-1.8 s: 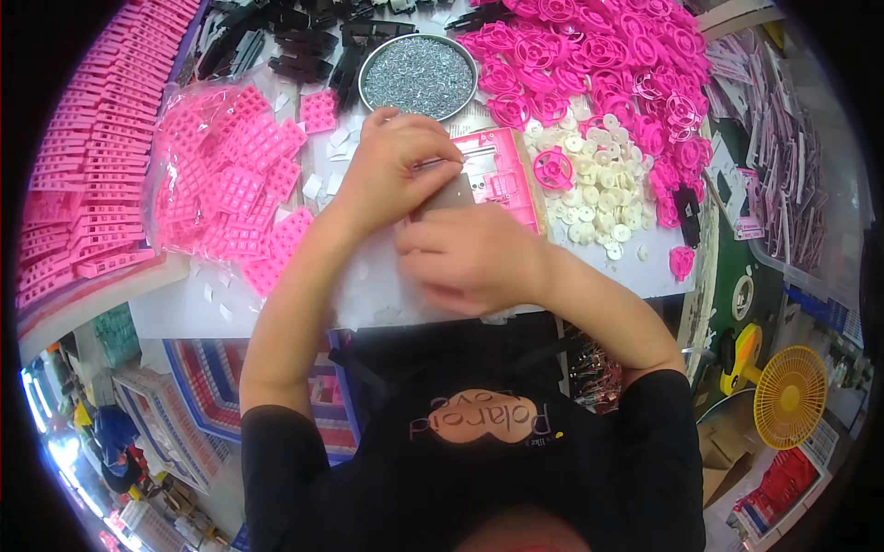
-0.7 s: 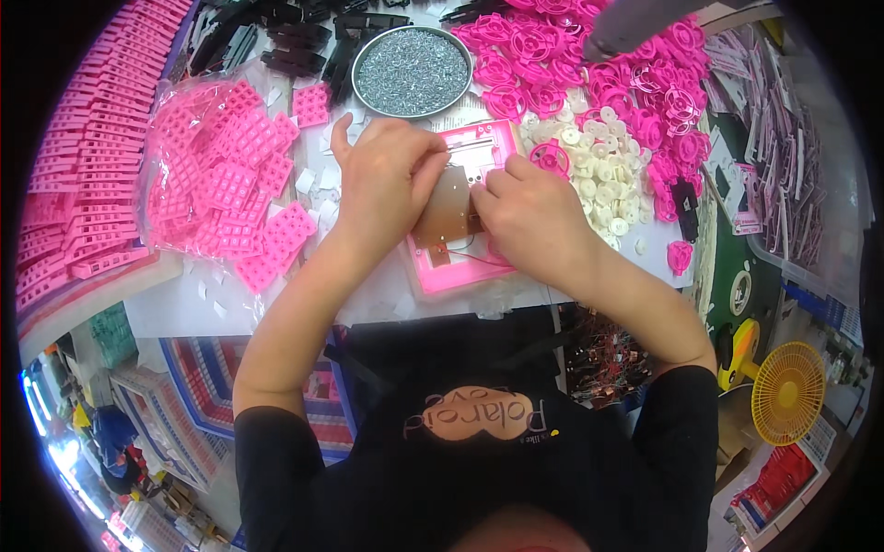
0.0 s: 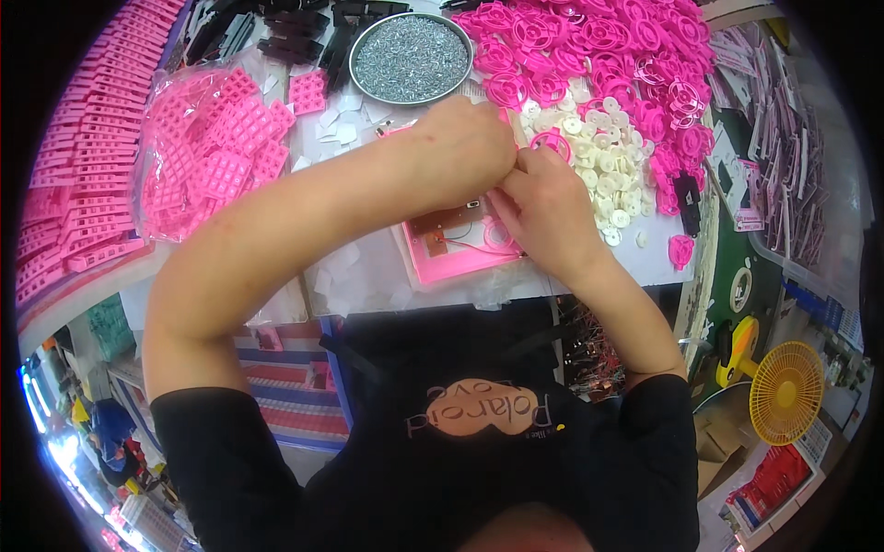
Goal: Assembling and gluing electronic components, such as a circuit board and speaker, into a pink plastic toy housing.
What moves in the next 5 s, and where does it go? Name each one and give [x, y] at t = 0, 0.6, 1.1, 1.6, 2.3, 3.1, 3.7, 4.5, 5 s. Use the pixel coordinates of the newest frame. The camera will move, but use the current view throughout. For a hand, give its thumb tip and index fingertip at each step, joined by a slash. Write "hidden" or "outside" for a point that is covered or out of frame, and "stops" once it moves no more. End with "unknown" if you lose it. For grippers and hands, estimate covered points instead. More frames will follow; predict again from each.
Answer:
black and gray plastic mechanism: hidden hidden hidden hidden hidden hidden hidden [486, 155] [458, 196]
brown circuit board with wires: [442, 217] [437, 201] [432, 206] [431, 207] [430, 200] [434, 197] [424, 193] [412, 226] [412, 226]
left hand: [473, 175]/[474, 167] [457, 142]/[448, 138] [451, 140]/[455, 131] [461, 146]/[457, 137] [414, 147]/[407, 131] [440, 172]/[432, 162] [432, 174]/[430, 167] [407, 178]/[409, 168] [415, 184]/[417, 175]
right hand: [496, 191]/[498, 182] [482, 164]/[487, 154] [501, 186]/[484, 175] [500, 185]/[483, 168] [456, 154]/[457, 134] [451, 90]/[442, 63] [428, 61]/[421, 27] [529, 140]/[528, 145] [488, 180]/[489, 124]

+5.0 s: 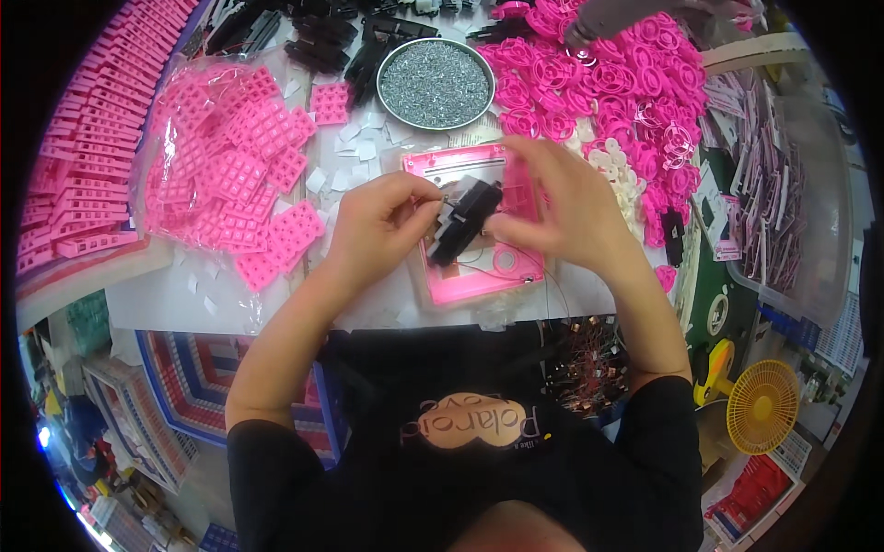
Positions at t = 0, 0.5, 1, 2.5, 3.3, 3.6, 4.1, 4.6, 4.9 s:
black and gray plastic mechanism: [464, 221] [457, 219] [455, 229] [437, 244] [460, 222] [458, 222] [472, 220] stops
gray electric screwdriver: [619, 14] [619, 14] [619, 14] [619, 14] [619, 14] [621, 23] [706, 145] [691, 263] [700, 231]
left hand: [431, 207]/[434, 198] [426, 202]/[430, 195] [420, 201]/[423, 194] [430, 220]/[419, 222] [438, 189]/[427, 186] [437, 84]/[420, 83] [467, 208]/[466, 196] [470, 242]/[469, 232] [445, 206]/[436, 185]
right hand: [501, 209]/[506, 156] [491, 241]/[480, 199] [466, 248]/[458, 189] [469, 250]/[462, 222] [624, 163]/[652, 121] outside [649, 149]/[632, 49] [597, 281]/[599, 184] [634, 243]/[624, 158]

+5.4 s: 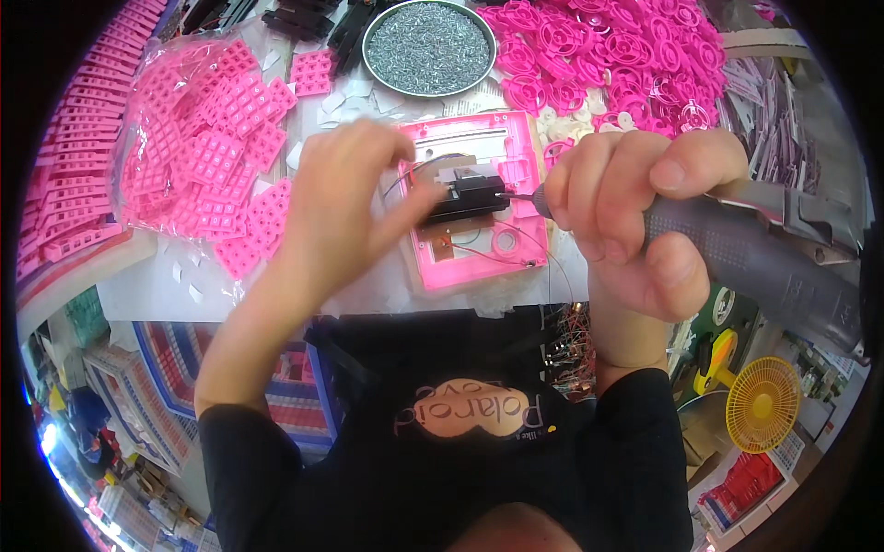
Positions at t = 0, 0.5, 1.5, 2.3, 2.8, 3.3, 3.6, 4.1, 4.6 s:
black and gray plastic mechanism: [463, 197] [445, 191] [444, 202] [464, 132] [469, 135] [473, 132] stops
gray electric screwdriver: [718, 246] [661, 196] [648, 225] [704, 62] [709, 18] [687, 75] outside [736, 160] [660, 70]
left hand: [432, 207]/[412, 162] [431, 223]/[424, 175] [442, 228]/[437, 191] [444, 212]/[435, 142] [437, 178]/[433, 136] [438, 46]/[424, 50] [429, 33]/[419, 39] [481, 169]/[484, 166] [474, 155]/[468, 131]
right hand: [671, 275]/[670, 158] [509, 202]/[515, 105] [442, 241]/[439, 160] [485, 103]/[502, 95] [495, 151]/[492, 122] [617, 81]/[550, 6] outside [629, 141]/[630, 60] [542, 56]/[545, 35]

